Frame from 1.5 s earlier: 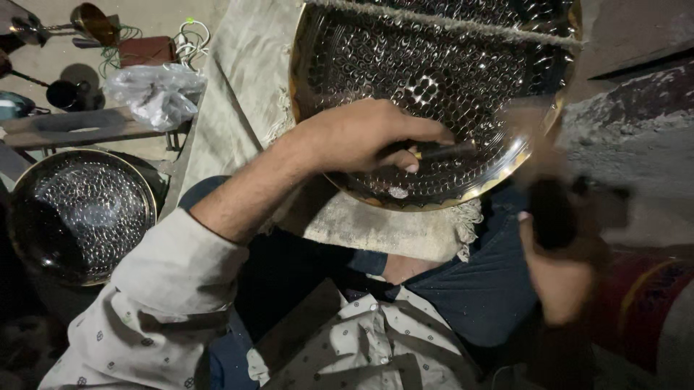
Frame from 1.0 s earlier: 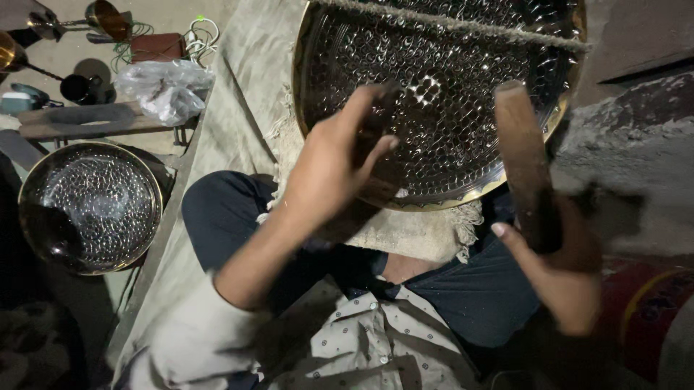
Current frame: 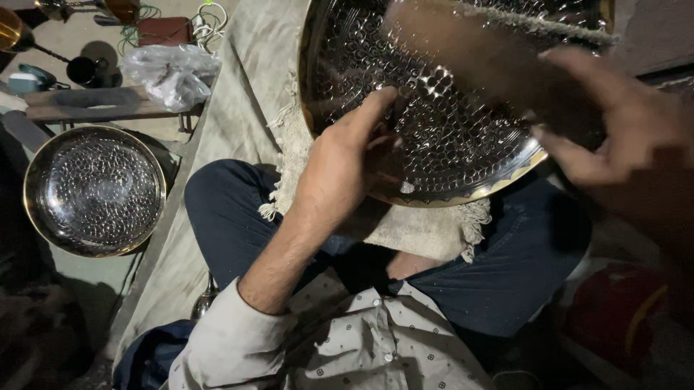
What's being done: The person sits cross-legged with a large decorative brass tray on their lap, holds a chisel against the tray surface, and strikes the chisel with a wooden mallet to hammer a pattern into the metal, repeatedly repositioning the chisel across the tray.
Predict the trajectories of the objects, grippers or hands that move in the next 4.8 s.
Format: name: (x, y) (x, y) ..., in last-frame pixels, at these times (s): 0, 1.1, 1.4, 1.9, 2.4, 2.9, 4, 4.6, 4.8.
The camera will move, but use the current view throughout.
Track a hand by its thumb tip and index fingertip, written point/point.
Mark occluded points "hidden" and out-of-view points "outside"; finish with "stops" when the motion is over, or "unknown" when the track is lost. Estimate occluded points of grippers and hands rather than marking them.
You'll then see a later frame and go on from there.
wooden mallet stick: (493, 67) (511, 86) (505, 101) (506, 95) (504, 109) (507, 94) (515, 95) (515, 114) (528, 110)
dark-handled metal chisel: (390, 114) (396, 118) (399, 116) (394, 114) (414, 120) (409, 118) (418, 119) stops
left hand: (387, 146)/(394, 92) (384, 140)/(402, 90) (383, 141)/(405, 95) (394, 150)/(401, 90) (420, 141)/(430, 102) (417, 141)/(423, 96) (415, 143)/(426, 99) (414, 146)/(432, 102) (406, 148)/(431, 100)
right hand: (536, 139)/(533, 68) (547, 145)/(561, 92) (577, 147)/(581, 101) (564, 146)/(598, 84) (568, 158)/(577, 105) (555, 133)/(577, 76) (559, 142)/(575, 99) (558, 163)/(585, 108) (554, 160)/(579, 114)

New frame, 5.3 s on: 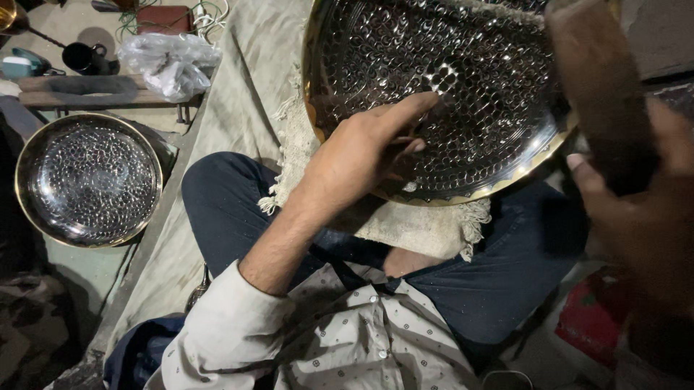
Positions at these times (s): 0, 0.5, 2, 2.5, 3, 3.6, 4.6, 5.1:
wooden mallet stick: (603, 95) (634, 82) (578, 104) (544, 106) (531, 127) (650, 140) (538, 178) (550, 169)
dark-handled metal chisel: (423, 117) (415, 116) (433, 120) (436, 119) (435, 121) (444, 120) (468, 141) (472, 141)
left hand: (420, 139)/(436, 96) (417, 138)/(433, 95) (431, 139)/(451, 92) (428, 141)/(451, 96) (425, 142)/(448, 98) (426, 136)/(462, 94) (449, 159)/(483, 128) (455, 157)/(492, 123)
right hand: (568, 163)/(602, 115) (568, 159)/(597, 109) (557, 161)/(579, 123) (551, 169)/(587, 135) (552, 172)/(593, 132) (559, 180)/(597, 166) (546, 238)/(573, 195) (549, 220)/(588, 194)

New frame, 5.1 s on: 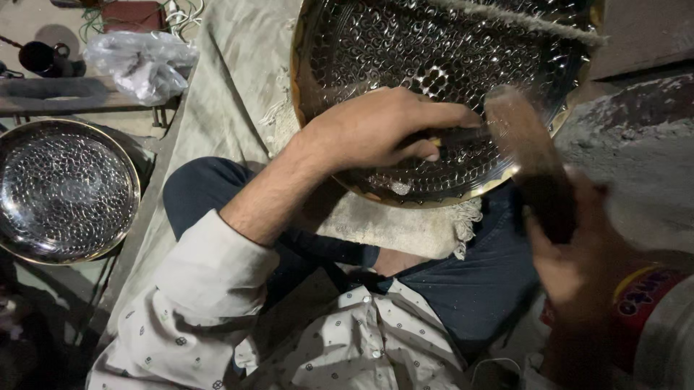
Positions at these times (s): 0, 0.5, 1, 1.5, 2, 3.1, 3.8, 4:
wooden mallet stick: (531, 163) (624, 173) (553, 173) (541, 178) (537, 185) (534, 233) (518, 238) (532, 238)
dark-handled metal chisel: (458, 138) (464, 138) (465, 139) (467, 142) (472, 148) (474, 177) (473, 183) (472, 183)
left hand: (442, 154)/(476, 120) (444, 155)/(485, 122) (448, 155)/(485, 123) (446, 155)/(485, 126) (448, 162)/(492, 136) (446, 186)/(486, 172) (445, 191)/(488, 179) (444, 192)/(485, 182)
right hand: (532, 212)/(567, 185) (527, 210)/(557, 193) (531, 214)/(571, 195) (530, 223)/(570, 204) (520, 231)/(555, 212) (474, 271)/(515, 256) (474, 275)/(515, 264) (471, 276)/(517, 264)

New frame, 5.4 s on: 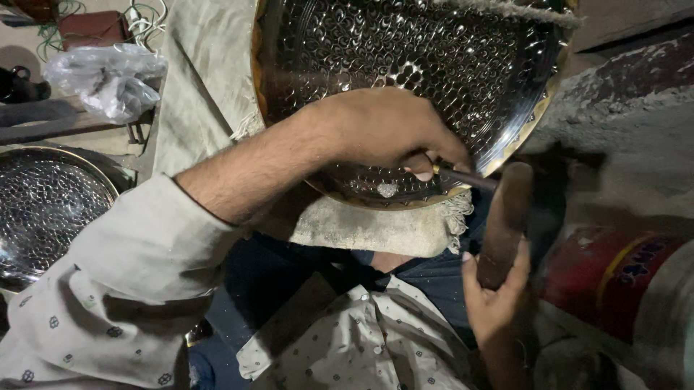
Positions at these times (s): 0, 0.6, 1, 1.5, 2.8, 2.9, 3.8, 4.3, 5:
wooden mallet stick: (505, 225) (525, 191) (493, 134) (497, 92) (517, 82) (608, 66) (533, 81) (491, 110) (533, 62)
dark-handled metal chisel: (460, 175) (414, 97) (419, 107) (398, 105) (415, 105) (418, 103) (407, 103) (401, 107) (395, 107)
left hand: (434, 182)/(470, 172) (423, 133)/(423, 73) (416, 137)/(421, 89) (409, 133)/(410, 79) (413, 132)/(425, 84) (413, 132)/(426, 83) (411, 133)/(413, 87) (400, 135)/(404, 91) (402, 135)/(401, 86)
right hand: (468, 264)/(510, 249) (486, 243)/(514, 223) (535, 186)/(551, 149) (548, 138)/(561, 89) (548, 140)/(574, 88) (551, 138)/(582, 81) (564, 131)/(584, 81) (554, 159)/(563, 108) (521, 128)/(529, 74)

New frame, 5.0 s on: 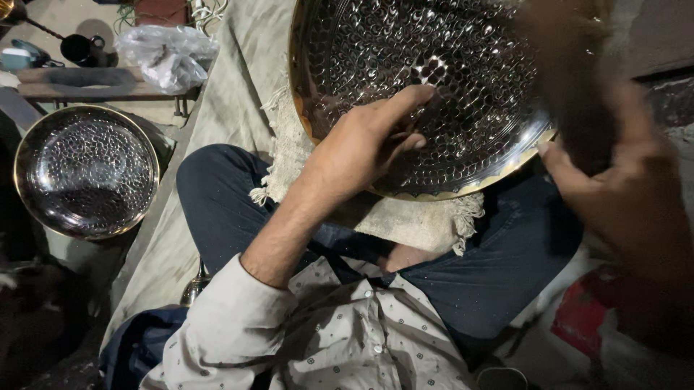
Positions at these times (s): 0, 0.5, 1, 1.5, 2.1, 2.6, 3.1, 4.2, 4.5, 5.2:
wooden mallet stick: (569, 81) (574, 85) (528, 89) (528, 110) (594, 93) (517, 91) (630, 47) (481, 59) (491, 68) (594, 51)
dark-handled metal chisel: (423, 112) (425, 111) (428, 114) (433, 113) (422, 115) (383, 112) (387, 117) (393, 111) (397, 114) (404, 114)
left hand: (426, 140)/(431, 92) (427, 138)/(436, 87) (426, 139)/(440, 91) (422, 137)/(444, 92) (422, 138)/(433, 99) (400, 136)/(376, 88) (401, 134)/(379, 89) (390, 140)/(383, 90) (392, 144)/(387, 90) (390, 154)/(398, 88)
right hand: (550, 148)/(563, 93) (549, 146)/(583, 95) (552, 150)/(583, 94) (559, 157)/(584, 115) (568, 156)/(587, 105) (570, 143)/(575, 85) (559, 100)/(560, 37) (531, 117)/(538, 39) (536, 111)/(562, 37) (598, 110)/(574, 61)

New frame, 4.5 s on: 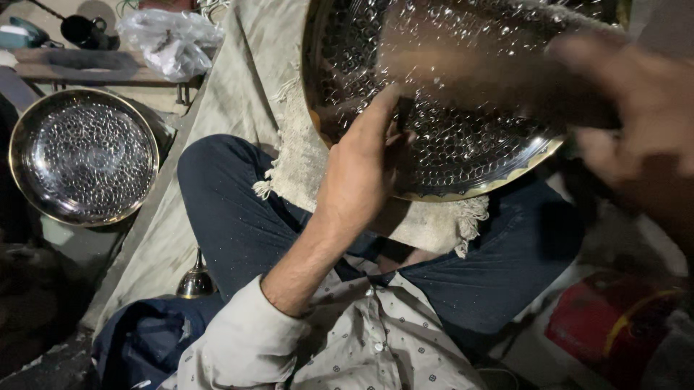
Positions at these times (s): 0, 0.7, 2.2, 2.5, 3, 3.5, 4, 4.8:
wooden mallet stick: (499, 70) (603, 58) (637, 225) (610, 189) (612, 199) (549, 188) (627, 212) (548, 244)
dark-handled metal chisel: (402, 113) (409, 112) (474, 150) (479, 148) (482, 148) (483, 151) (485, 157) (490, 174)
left hand: (395, 143)/(393, 87) (392, 152)/(404, 86) (450, 168)/(485, 138) (456, 169)/(496, 135) (458, 167)/(495, 136) (456, 169)/(500, 137) (459, 174)/(501, 142) (458, 183)/(505, 163)
right hand: (542, 115)/(573, 42) (604, 118)/(583, 68) (538, 242)/(591, 226) (524, 239)/(582, 213) (532, 235)/(576, 217) (530, 236)/(579, 220) (523, 250)/(569, 227) (513, 284)/(551, 273)

